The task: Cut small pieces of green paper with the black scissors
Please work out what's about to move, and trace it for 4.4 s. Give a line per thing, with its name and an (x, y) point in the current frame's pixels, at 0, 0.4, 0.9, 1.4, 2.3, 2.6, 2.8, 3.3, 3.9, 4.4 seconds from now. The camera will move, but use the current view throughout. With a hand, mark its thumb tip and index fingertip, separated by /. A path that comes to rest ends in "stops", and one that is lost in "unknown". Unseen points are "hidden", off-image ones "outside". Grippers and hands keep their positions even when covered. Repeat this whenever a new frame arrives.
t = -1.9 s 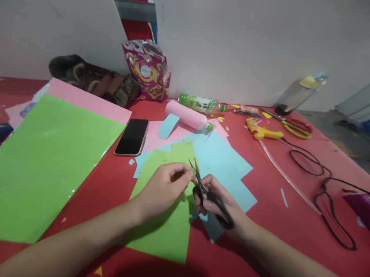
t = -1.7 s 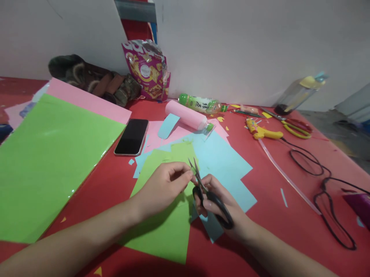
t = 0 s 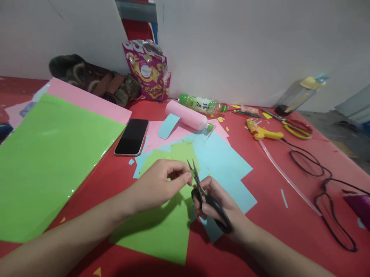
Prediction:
black scissors: (202, 193) (200, 195) (198, 196) (203, 191) (212, 187) (218, 182) (218, 182) (215, 181) (200, 193) (201, 191)
tiny green paper piece: (193, 175) (189, 176) (185, 178) (186, 182) (196, 199) (201, 193) (201, 193) (199, 187) (190, 170) (192, 171)
left hand: (190, 175)/(188, 186) (187, 177)/(184, 188) (182, 177)/(178, 190) (182, 183)/(172, 193) (188, 200)/(182, 210) (193, 194)/(193, 204) (199, 194)/(196, 205) (196, 185)/(193, 198) (187, 168)/(184, 180) (189, 171)/(188, 184)
right hand: (203, 205)/(201, 195) (200, 208)/(199, 196) (196, 209)/(196, 196) (199, 202)/(200, 186) (195, 201)/(207, 181) (202, 189)/(214, 176) (203, 190)/(215, 175) (202, 189)/(211, 176) (204, 205)/(196, 187) (206, 204)/(197, 187)

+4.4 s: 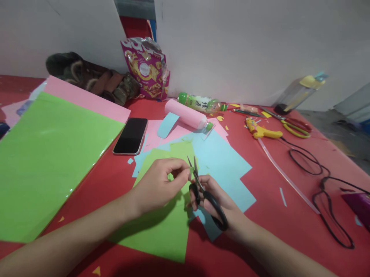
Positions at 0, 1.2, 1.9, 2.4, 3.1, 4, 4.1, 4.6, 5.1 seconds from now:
black scissors: (201, 190) (200, 190) (200, 189) (200, 190) (200, 189) (198, 193) (197, 194) (195, 196) (199, 191)
tiny green paper piece: (191, 170) (192, 171) (191, 170) (192, 170) (193, 170) (188, 173) (187, 173) (183, 175) (183, 179)
left hand: (189, 170)/(187, 183) (188, 171)/(186, 184) (188, 170)/(184, 184) (189, 171)/(189, 184) (190, 171)/(189, 185) (184, 172)/(180, 185) (183, 173)/(177, 185) (178, 175)/(170, 184) (177, 179)/(167, 188)
right hand: (205, 202)/(196, 186) (203, 201)/(196, 187) (206, 202)/(196, 188) (205, 201)/(195, 188) (204, 200)/(196, 187) (202, 207)/(195, 191) (201, 207)/(195, 191) (197, 210)/(193, 194) (197, 206)/(195, 186)

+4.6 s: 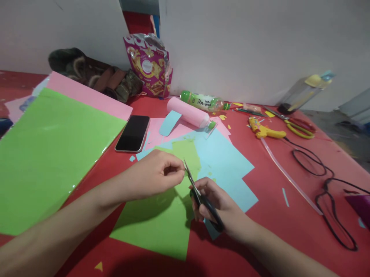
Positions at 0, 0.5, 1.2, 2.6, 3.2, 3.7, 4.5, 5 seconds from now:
black scissors: (198, 195) (202, 190) (210, 191) (212, 184) (205, 192) (205, 191) (203, 194) (203, 195)
tiny green paper piece: (186, 173) (186, 177) (193, 207) (198, 181) (196, 174) (196, 174) (193, 175) (193, 176)
left hand: (180, 173)/(172, 182) (180, 177)/(170, 186) (183, 204)/(178, 210) (194, 181)/(191, 194) (192, 174)/(191, 186) (192, 173)/(192, 187) (189, 174)/(184, 187) (188, 175)/(183, 188)
right hand: (201, 208)/(195, 193) (200, 204)/(198, 184) (194, 209)/(206, 185) (202, 191)/(209, 177) (199, 204)/(202, 188) (199, 204)/(202, 189) (198, 207)/(202, 193) (198, 208)/(201, 194)

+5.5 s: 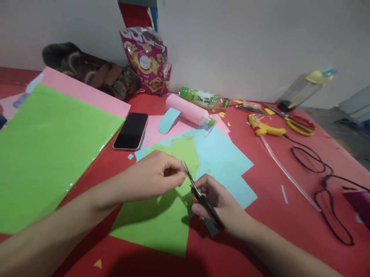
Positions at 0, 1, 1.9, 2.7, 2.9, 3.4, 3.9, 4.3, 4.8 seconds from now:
black scissors: (199, 195) (212, 184) (220, 179) (204, 192) (204, 191) (204, 192) (203, 194) (201, 194) (213, 181)
tiny green paper piece: (186, 175) (196, 196) (202, 187) (194, 174) (194, 175) (194, 176) (193, 177) (190, 177) (192, 196)
left hand: (182, 176)/(173, 187) (190, 197)/(186, 212) (199, 188)/(194, 201) (190, 174)/(185, 187) (190, 176)/(184, 188) (189, 176)/(184, 189) (187, 178)/(182, 188) (185, 178)/(180, 189) (183, 196)/(177, 204)
right hand: (192, 210)/(196, 194) (195, 196)/(208, 178) (203, 185)/(217, 172) (196, 206)/(201, 190) (196, 207)/(201, 191) (196, 209)/(201, 191) (194, 208)/(201, 192) (191, 204)/(200, 191) (196, 194)/(210, 174)

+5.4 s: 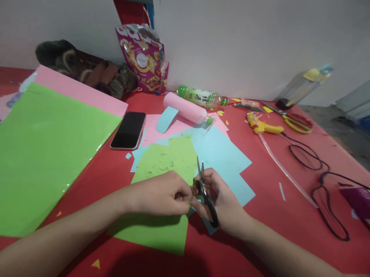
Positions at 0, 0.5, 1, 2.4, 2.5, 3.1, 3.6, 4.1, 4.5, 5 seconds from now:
black scissors: (204, 190) (219, 175) (208, 184) (214, 177) stops
tiny green paper piece: (191, 204) (200, 185) (194, 195) (198, 186) (198, 186) (199, 184) (198, 186) (199, 191) stops
left hand: (180, 202)/(174, 206) (196, 188)/(198, 195) (189, 193)/(190, 203) (195, 185)/(195, 195) (195, 185)/(194, 196) (201, 185)/(196, 189) (201, 188)/(196, 191) stops
right hand: (189, 205)/(200, 182) (201, 183)/(216, 172) (195, 195)/(205, 175) (198, 187)/(211, 171) (197, 188)/(211, 170) (197, 186)/(210, 169) (198, 190)/(209, 170) (200, 192)/(205, 172) stops

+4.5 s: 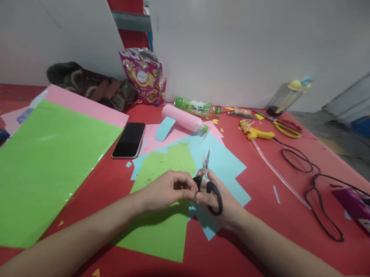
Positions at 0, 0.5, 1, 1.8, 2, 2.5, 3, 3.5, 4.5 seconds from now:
black scissors: (205, 180) (206, 179) (206, 180) (207, 176) (210, 174) (211, 171) (210, 175) (210, 173) (203, 185)
tiny green paper piece: (195, 197) (196, 195) (194, 192) (198, 189) (197, 185) hidden hidden hidden hidden
left hand: (198, 195)/(193, 199) (196, 194)/(192, 197) (194, 190)/(193, 192) (195, 189)/(198, 192) (194, 186)/(195, 190) (199, 202)/(198, 206) (205, 207)/(203, 209) (179, 183)/(179, 173) (177, 195)/(176, 179)
right hand: (196, 195)/(200, 177) (194, 194)/(201, 176) (191, 195)/(202, 176) (196, 188)/(203, 173) (197, 183)/(206, 169) (214, 181)/(210, 169) (218, 183)/(209, 175) (219, 183)/(210, 173) (212, 197)/(202, 185)

